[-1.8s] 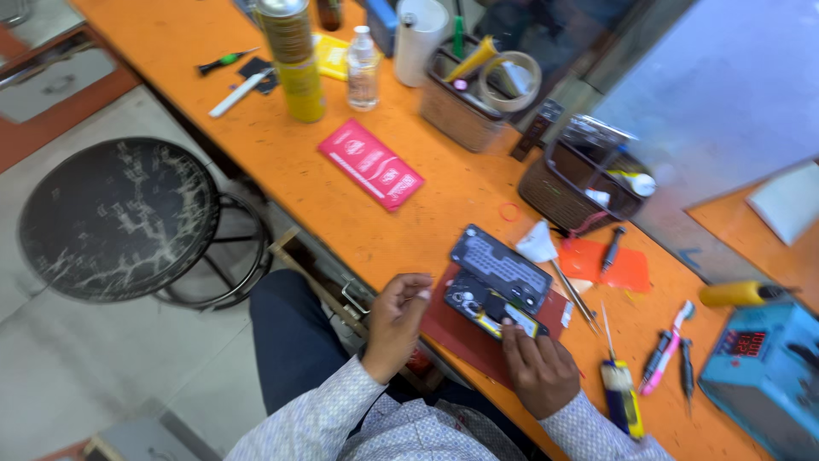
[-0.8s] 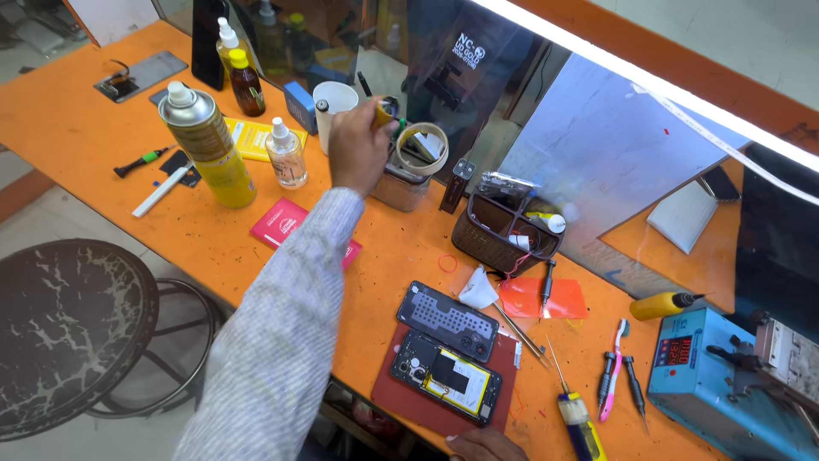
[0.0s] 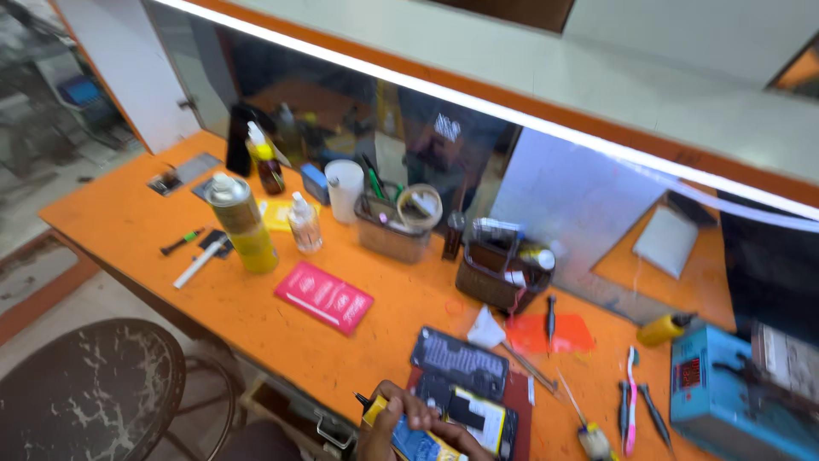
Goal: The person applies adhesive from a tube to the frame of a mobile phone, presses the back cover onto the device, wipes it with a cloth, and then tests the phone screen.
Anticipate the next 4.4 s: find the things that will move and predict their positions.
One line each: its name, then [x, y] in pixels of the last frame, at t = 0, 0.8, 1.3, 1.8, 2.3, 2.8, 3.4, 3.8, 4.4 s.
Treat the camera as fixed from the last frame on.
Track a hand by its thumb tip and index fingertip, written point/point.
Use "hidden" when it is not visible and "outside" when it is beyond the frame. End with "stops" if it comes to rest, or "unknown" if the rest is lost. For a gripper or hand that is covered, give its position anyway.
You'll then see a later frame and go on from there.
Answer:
yellow and blue adhesive tube: [409, 433] [547, 419] [493, 416] [441, 398] [442, 391] [443, 388] [442, 388] [442, 388] [490, 391]
dark phone back cover: [461, 360] [446, 371] [393, 319] [362, 339] [352, 348] [349, 350] [353, 350] [360, 344] [363, 341]
small white cloth: [485, 329] [485, 329] [485, 329] [485, 329] [485, 329] [485, 329] [485, 329] [485, 329] [462, 332]
left hand: [392, 403]/[401, 409] [422, 369]/[417, 330] [376, 336]/[371, 327] [353, 354]/[359, 333] [352, 352]/[359, 338] [340, 350]/[356, 333] [350, 351]/[361, 335] [365, 355]/[327, 321] [422, 345]/[421, 337]
right hand: [450, 423]/[439, 410] [554, 425]/[549, 403] [495, 423]/[493, 401] [446, 397]/[435, 386] [443, 390]/[436, 381] [442, 383]/[437, 377] [438, 385]/[438, 376] [439, 385]/[440, 377] [494, 384]/[490, 377]

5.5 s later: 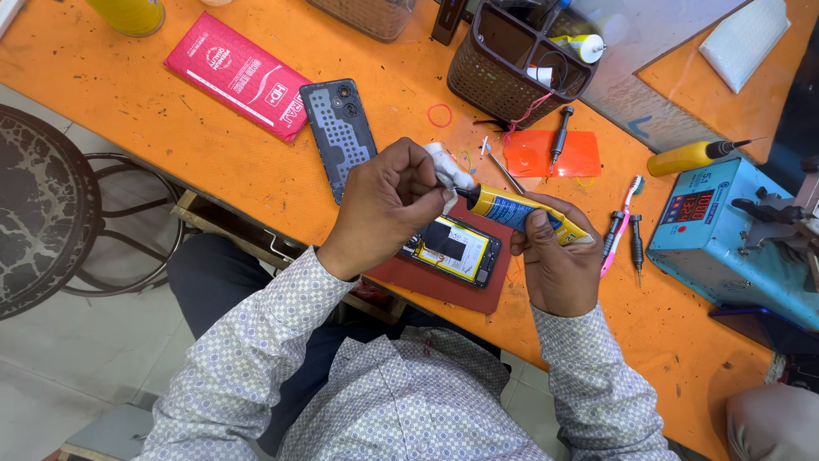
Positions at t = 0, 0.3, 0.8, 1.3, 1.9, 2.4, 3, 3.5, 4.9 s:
yellow and blue adhesive tube: [525, 214] [503, 228] [491, 253] [518, 233] [466, 211] [435, 205] [443, 199] [441, 208] [434, 221]
dark phone back cover: [339, 134] [339, 134] [339, 134] [339, 134] [346, 132] [330, 128] [332, 120] [340, 114] [340, 114]
small white cloth: [447, 169] [443, 169] [443, 203] [454, 172] [422, 82] stops
black curved tweezers: [490, 123] [490, 123] [490, 123] [490, 123] [490, 123] [490, 123] [490, 123] [490, 123] [524, 192]
left hand: [446, 192]/[426, 185] [436, 204]/[428, 200] [435, 232]/[415, 228] [445, 204]/[432, 204] [363, 130]/[325, 84] [362, 151]/[301, 79] [345, 140]/[296, 91] [323, 133]/[307, 113] [452, 226]/[453, 214]
right hand: [539, 215]/[528, 198] [507, 236]/[516, 215] [507, 271]/[498, 241] [521, 242]/[529, 223] [478, 216]/[474, 199] [440, 203]/[437, 191] [444, 194]/[448, 185] [448, 206]/[452, 195] [537, 198]/[549, 156]

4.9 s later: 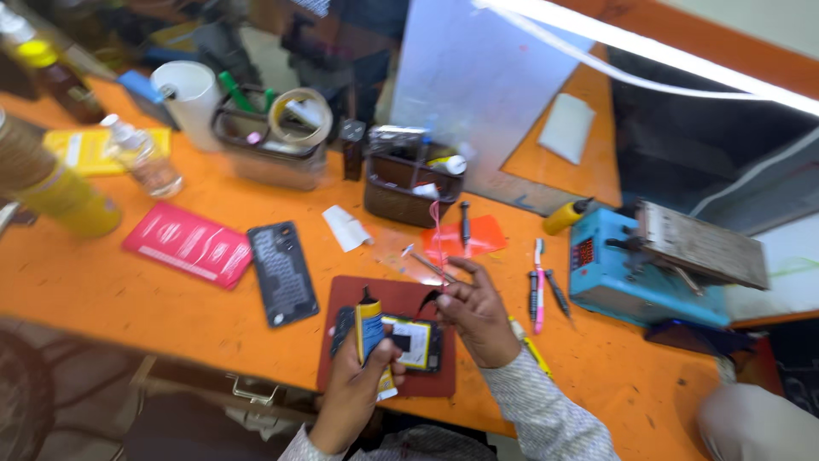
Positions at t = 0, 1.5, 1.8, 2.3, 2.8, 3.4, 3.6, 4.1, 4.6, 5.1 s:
yellow and blue adhesive tube: [372, 341] [384, 332] [385, 332] [391, 329] [385, 320] [390, 331] [392, 327] [339, 318] [383, 297] [400, 305]
black curved tweezers: [433, 297] [415, 283] [417, 281] [427, 270] [418, 258] [436, 250] [442, 243] hidden hidden hidden
left hand: [387, 341]/[387, 331] [397, 345]/[386, 314] [398, 347]/[385, 315] [404, 345]/[401, 316] [398, 342]/[390, 311] [397, 348]/[396, 331] [397, 343]/[395, 339] [324, 311]/[348, 285] [354, 332]/[352, 305] [316, 304]/[259, 268]
right hand: [443, 299]/[445, 265] [424, 285]/[416, 282] [426, 285]/[416, 281] [439, 282]/[432, 279] [432, 270]/[425, 270] [453, 259]/[448, 266] [456, 254]/[450, 260] [485, 240]/[501, 225] [393, 307]/[384, 285] [407, 310]/[402, 286]

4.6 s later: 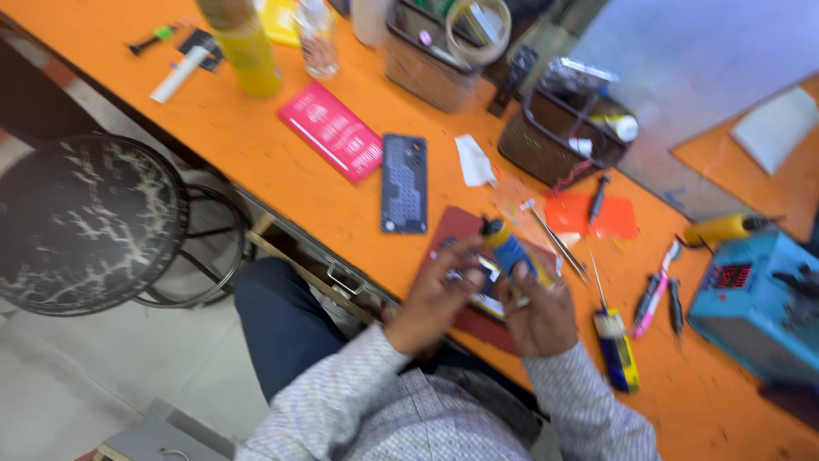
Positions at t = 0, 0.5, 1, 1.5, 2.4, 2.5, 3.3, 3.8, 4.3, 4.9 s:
yellow and blue adhesive tube: [513, 256] [525, 272] [505, 266] [501, 265] [511, 260] [511, 259] [483, 272] [476, 291] [496, 312] [528, 334]
dark phone back cover: [403, 183] [421, 194] [417, 187] [419, 187] [419, 190] [420, 189] [419, 190] [420, 192] [423, 196] [424, 204]
left hand: [477, 276]/[481, 250] [438, 234]/[404, 178] [418, 210]/[392, 175] [419, 211]/[393, 176] [420, 214]/[393, 179] [420, 214]/[393, 179] [420, 213]/[393, 179] [420, 216]/[394, 182] [422, 217]/[396, 184] [423, 219]/[400, 186]
right hand: [523, 270]/[518, 245] [531, 280]/[536, 254] [510, 267]/[510, 255] [503, 263]/[504, 253] [517, 256]/[514, 248] [517, 253]/[516, 248] [494, 266]/[490, 261] [489, 287]/[481, 279] [509, 310]/[501, 299] [537, 331]/[534, 321]

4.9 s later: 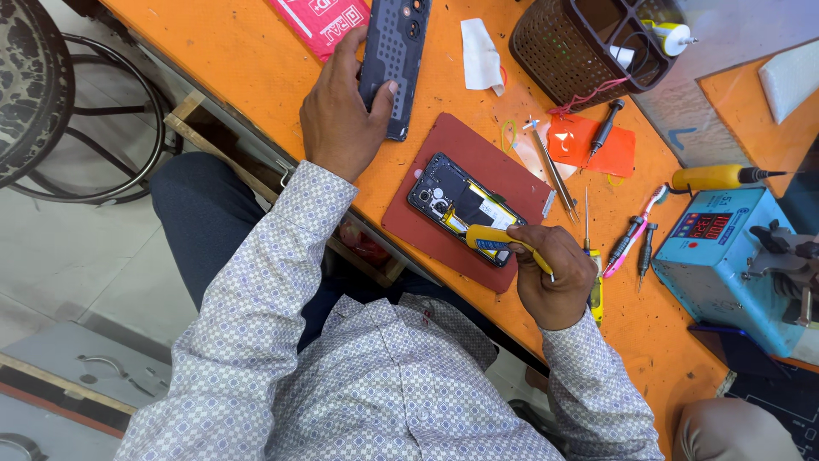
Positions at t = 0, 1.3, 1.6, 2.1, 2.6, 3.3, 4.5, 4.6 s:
yellow and blue adhesive tube: [505, 242] [556, 282] [564, 274] [575, 255] [564, 236] [539, 205] [496, 168] [524, 175]
dark phone back cover: [394, 61] [393, 80] [393, 76] [393, 75] [394, 71] [394, 68] [392, 60] [392, 60]
left hand: [390, 85]/[359, 28] [389, 94]/[372, 43] [391, 92]/[375, 43] [391, 93]/[374, 41] [390, 91]/[372, 40] [389, 92]/[364, 35] [382, 83]/[371, 59] [383, 83]/[373, 58]
right hand: [516, 240]/[515, 228] [563, 278]/[568, 270] [574, 270]/[577, 262] [585, 251]/[589, 246] [576, 232]/[580, 227] [547, 201]/[552, 194] [502, 162]/[507, 151] [531, 169]/[534, 157]

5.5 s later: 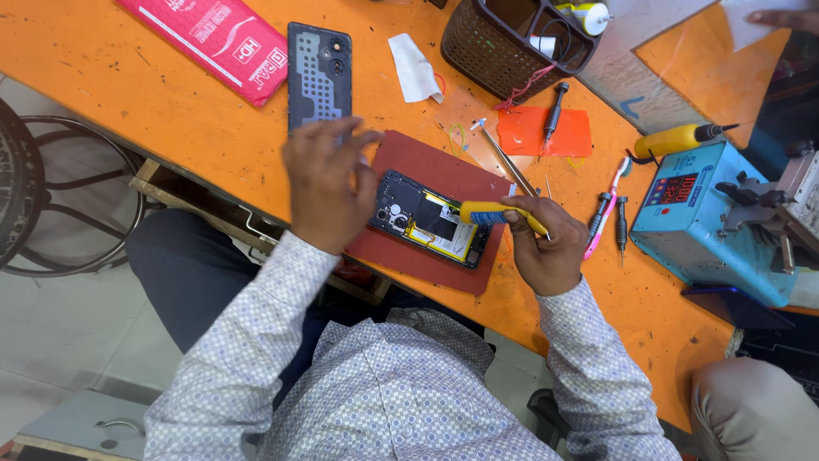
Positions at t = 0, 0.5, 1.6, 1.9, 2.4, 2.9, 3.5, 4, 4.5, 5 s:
yellow and blue adhesive tube: [500, 215] [537, 219] [582, 149] [544, 136] outside stops
dark phone back cover: [319, 85] [319, 85] [319, 85] [315, 92] [312, 86] [479, 229] [427, 212] [425, 212] [424, 215] [423, 220]
left hand: [360, 166]/[374, 138] [436, 229]/[452, 198] [368, 164]/[340, 133] [345, 161]/[293, 90] [276, 120]/[277, 113] [448, 270]/[458, 254] [353, 239]/[356, 209] [354, 249]/[364, 210] [374, 235]/[365, 217] [387, 227]/[359, 210]
right hand: [506, 208]/[509, 198] [543, 214]/[542, 205] [581, 184]/[568, 171] [532, 168]/[533, 142] outside [479, 287]/[483, 219] [448, 253]/[433, 208] [444, 255]/[431, 209] [441, 260]/[428, 213] [436, 252]/[439, 190]

